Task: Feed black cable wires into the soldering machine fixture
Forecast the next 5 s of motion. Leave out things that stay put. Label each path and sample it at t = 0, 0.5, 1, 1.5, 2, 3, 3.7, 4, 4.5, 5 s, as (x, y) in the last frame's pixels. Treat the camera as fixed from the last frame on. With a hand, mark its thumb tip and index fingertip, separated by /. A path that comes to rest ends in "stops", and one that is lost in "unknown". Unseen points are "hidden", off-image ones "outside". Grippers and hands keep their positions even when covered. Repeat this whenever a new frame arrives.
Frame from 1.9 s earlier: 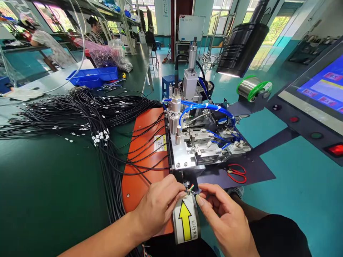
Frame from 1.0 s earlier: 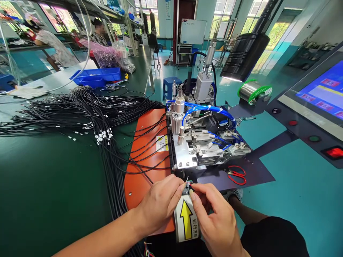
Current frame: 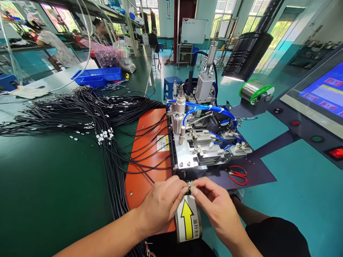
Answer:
left hand: (185, 191)/(187, 195) (187, 194)/(189, 191) (186, 194)/(188, 195) (186, 192)/(189, 195) (186, 192)/(189, 194) (186, 191)/(189, 194) (185, 192)/(187, 196) (184, 191)/(187, 194) (184, 191)/(187, 194) (182, 189)/(188, 188)
right hand: (192, 187)/(188, 188) (197, 187)/(196, 195) (198, 193)/(196, 194) (196, 186)/(195, 194) (197, 185)/(196, 190) (195, 182)/(195, 192) (193, 180)/(194, 191) (198, 177)/(197, 187) (196, 182)/(196, 190) (194, 178)/(194, 187)

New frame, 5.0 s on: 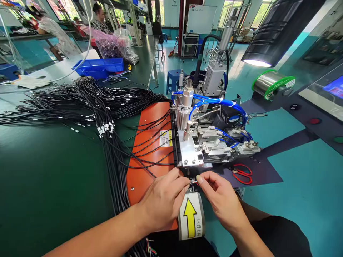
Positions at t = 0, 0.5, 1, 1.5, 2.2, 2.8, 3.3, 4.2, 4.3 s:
right hand: (198, 176)/(197, 185) (198, 175)/(195, 183) (198, 175)/(196, 184) (198, 175)/(196, 184) (200, 176)/(197, 186) (198, 179)/(196, 188) (201, 181)/(193, 176) (197, 175)/(197, 184) (197, 175)/(197, 184)

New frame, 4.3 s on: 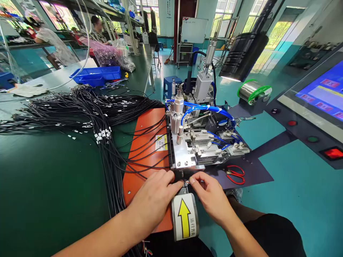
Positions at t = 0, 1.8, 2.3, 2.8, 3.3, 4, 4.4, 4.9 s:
black cable with colored wire ends: hidden (110, 180) (124, 173) (131, 177) (126, 184) stops
left hand: (176, 190)/(184, 186) (104, 213)/(127, 202) (140, 185)/(142, 190) (189, 208)/(191, 212) (180, 194)/(181, 198) (179, 192)/(178, 201) (180, 191)/(178, 200) (182, 195)/(180, 202)
right hand: (191, 177)/(192, 186) (179, 221)/(177, 227) (193, 218)/(182, 200) (215, 188)/(211, 184) (208, 193)/(205, 188) (199, 202)/(193, 180) (200, 203)/(194, 183) (194, 190)/(193, 195)

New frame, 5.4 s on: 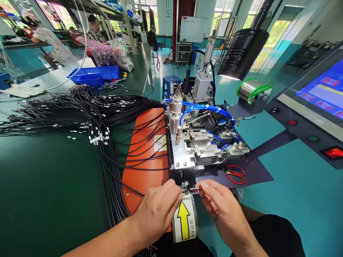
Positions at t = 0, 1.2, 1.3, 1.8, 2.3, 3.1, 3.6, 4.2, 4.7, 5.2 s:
left hand: (180, 197)/(180, 204) (174, 194)/(181, 194) (174, 192)/(180, 193) (168, 190)/(179, 188) (168, 190)/(179, 188) (167, 189)/(178, 189) (168, 189)/(178, 189) (169, 188)/(178, 189) (169, 188)/(179, 188) (172, 191)/(177, 189)
right hand: (202, 182)/(199, 194) (195, 182)/(193, 192) (194, 181)/(192, 191) (190, 177)/(187, 186) (190, 178)/(188, 186) (190, 177)/(188, 187) (192, 181)/(190, 189) (193, 182)/(191, 191) (192, 182)/(188, 184) (189, 178)/(189, 186)

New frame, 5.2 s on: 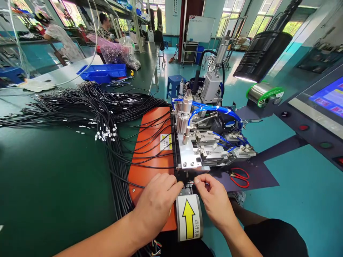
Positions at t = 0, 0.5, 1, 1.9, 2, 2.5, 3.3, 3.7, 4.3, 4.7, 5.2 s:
black cable with colored wire ends: (129, 183) (127, 182) (139, 173) stops
black cable with colored wire ends: hidden hidden hidden (120, 192) (118, 193) (128, 169) (135, 169) stops
left hand: (178, 190)/(182, 188) (174, 187)/(180, 190) (149, 144)/(153, 143) (133, 230)/(136, 237) (136, 225)/(136, 235) (175, 191)/(180, 196) (189, 192)/(187, 197) (189, 192)/(187, 198) (189, 191)/(186, 198) (189, 196)/(192, 196) (186, 194)/(191, 194)
right hand: (195, 177)/(194, 186) (203, 192)/(200, 198) (184, 217)/(178, 219) (186, 223)/(180, 226) (186, 224)/(180, 227) (208, 202)/(203, 196) (207, 195)/(202, 191) (204, 187)/(199, 194) (201, 183)/(199, 193) (202, 183)/(198, 192) (209, 186)/(202, 184)

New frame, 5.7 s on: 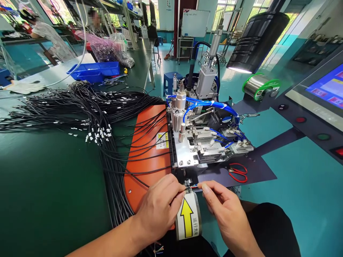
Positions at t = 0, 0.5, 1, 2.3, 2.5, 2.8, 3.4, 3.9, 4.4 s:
left hand: (182, 192)/(186, 193) (182, 192)/(187, 193) (183, 193)/(187, 193) (183, 192)/(187, 193) (182, 193)/(187, 193) (182, 193)/(188, 190) (176, 188)/(187, 185) stops
right hand: (203, 186)/(197, 184) (202, 184)/(195, 182) (199, 196)/(192, 187) (197, 181)/(193, 180) (197, 180)/(194, 184) (197, 179)/(194, 186) (195, 176)/(192, 183) stops

